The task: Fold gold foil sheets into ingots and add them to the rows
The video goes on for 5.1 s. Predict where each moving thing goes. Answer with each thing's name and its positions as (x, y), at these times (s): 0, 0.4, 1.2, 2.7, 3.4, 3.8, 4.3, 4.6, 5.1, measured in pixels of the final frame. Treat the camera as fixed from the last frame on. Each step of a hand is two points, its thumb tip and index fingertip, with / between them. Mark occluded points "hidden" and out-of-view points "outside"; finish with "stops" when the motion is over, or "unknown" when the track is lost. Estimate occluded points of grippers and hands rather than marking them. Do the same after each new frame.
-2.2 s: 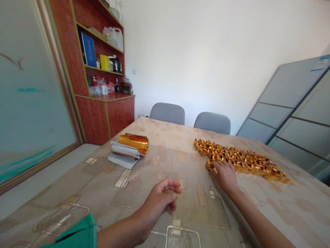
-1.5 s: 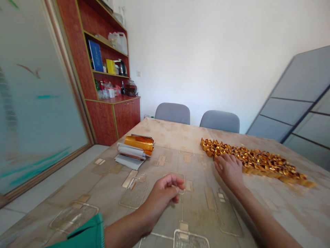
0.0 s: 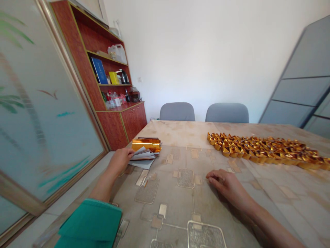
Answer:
gold foil sheet with white back: (141, 152) (140, 150) (146, 141) (204, 196) (205, 197) (210, 194) (210, 198) (206, 198) (206, 198)
left hand: (133, 154)/(136, 157) (134, 151)/(135, 154) (133, 145)/(136, 142) (190, 192)/(198, 187) (193, 206)/(195, 210) (187, 204)/(199, 192) (191, 206)/(201, 194) (192, 198)/(196, 181) (190, 204)/(199, 190)
right hand: (210, 178)/(207, 183) (209, 178)/(206, 183) (209, 177)/(206, 182) (223, 206)/(214, 206) (225, 208)/(223, 215) (223, 189)/(224, 205) (219, 194)/(224, 205) (216, 192)/(223, 200) (213, 190)/(223, 197)

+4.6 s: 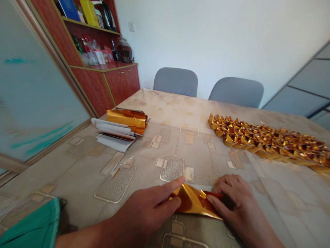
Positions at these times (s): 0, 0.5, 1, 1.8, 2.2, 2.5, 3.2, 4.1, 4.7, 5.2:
left hand: (175, 201)/(185, 179) (172, 208)/(187, 193) (172, 203)/(179, 198) (179, 219)/(197, 209) (178, 220)/(192, 216) (181, 224)/(200, 217) (160, 219)/(176, 218) (180, 222)/(190, 216) (157, 218)/(170, 217) (179, 209)/(179, 198)
right hand: (208, 192)/(215, 202) (206, 189)/(216, 199) (206, 188)/(216, 199) (209, 186)/(216, 195) (193, 233)/(186, 211) (202, 245)/(198, 215) (226, 236)/(213, 223) (227, 230)/(217, 232) (221, 212)/(213, 215) (212, 205)/(210, 212)

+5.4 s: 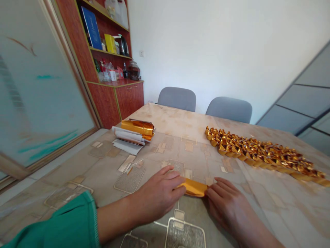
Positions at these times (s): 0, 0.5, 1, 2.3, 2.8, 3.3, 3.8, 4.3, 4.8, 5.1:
gold foil sheet with white back: (192, 187) (193, 195) (191, 197) (192, 195) (191, 195) (188, 199) (187, 194) (186, 195) (184, 189) (185, 191)
left hand: (179, 197)/(182, 194) (182, 209)/(182, 210) (182, 196)/(182, 196) (183, 199)/(177, 200) (179, 195)/(176, 200) (181, 198)/(179, 201) (182, 215)/(188, 206) (180, 218)/(192, 208) (173, 207)/(187, 201) (171, 198)/(185, 197)
right hand: (211, 195)/(207, 204) (194, 204)/(196, 215) (192, 203)/(192, 215) (190, 198)/(192, 211) (191, 197)/(193, 209) (192, 199)/(189, 206) (191, 200)/(189, 202) (192, 203)/(188, 203) (193, 201)/(187, 191) (192, 206)/(186, 196)

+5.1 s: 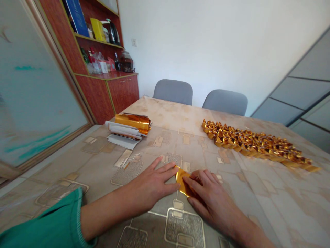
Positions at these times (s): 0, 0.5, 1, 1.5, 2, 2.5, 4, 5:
gold foil sheet with white back: (183, 182) (183, 187) (181, 193) (182, 199) (177, 194) (180, 191) (173, 179) (174, 178)
left hand: (170, 189)/(183, 187) (175, 186)/(179, 184) (179, 193)/(185, 185) (176, 195)/(181, 186) (174, 188)/(181, 181) (177, 196)/(176, 195) (158, 190)/(157, 193) (152, 230)/(173, 189)
right hand: (190, 196)/(184, 186) (191, 228)/(182, 210) (188, 215)/(175, 204) (188, 182)/(179, 172) (188, 176)/(182, 167) (185, 185)/(180, 185) (179, 182)/(178, 188) (179, 185)/(177, 189)

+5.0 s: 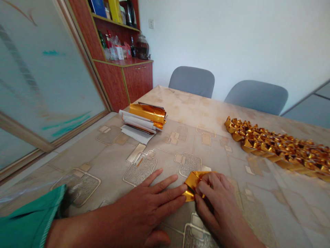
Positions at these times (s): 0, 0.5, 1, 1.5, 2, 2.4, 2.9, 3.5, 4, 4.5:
gold foil sheet with white back: (192, 185) (192, 185) (190, 187) (190, 186) (194, 186) (194, 185) (205, 190) (196, 194) (195, 194) (192, 192)
left hand: (166, 243)/(192, 200) (165, 239)/(192, 201) (164, 236)/(192, 206) (164, 237)/(186, 206) (187, 189)/(184, 190) (186, 190)/(198, 178) (196, 189)/(192, 193) (187, 224)/(195, 197) (187, 223)/(194, 197) (169, 217)/(182, 190)
right hand: (198, 193)/(195, 198) (194, 191)/(199, 201) (199, 192)/(200, 196) (197, 192)/(199, 195) (203, 181)/(200, 186) (204, 177)/(200, 176) (217, 191)/(216, 200) (216, 212)/(192, 194) (215, 212)/(192, 188) (215, 212)/(192, 182)

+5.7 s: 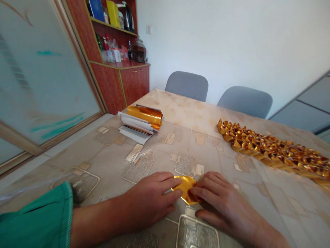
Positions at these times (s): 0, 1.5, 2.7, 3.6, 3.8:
gold foil sheet with white back: (186, 189) (186, 188) (182, 186) (188, 187) (189, 182)
right hand: (194, 212)/(190, 199) (193, 183)/(194, 187) (187, 184)/(188, 186) (192, 179)/(189, 179) (190, 182)/(188, 179)

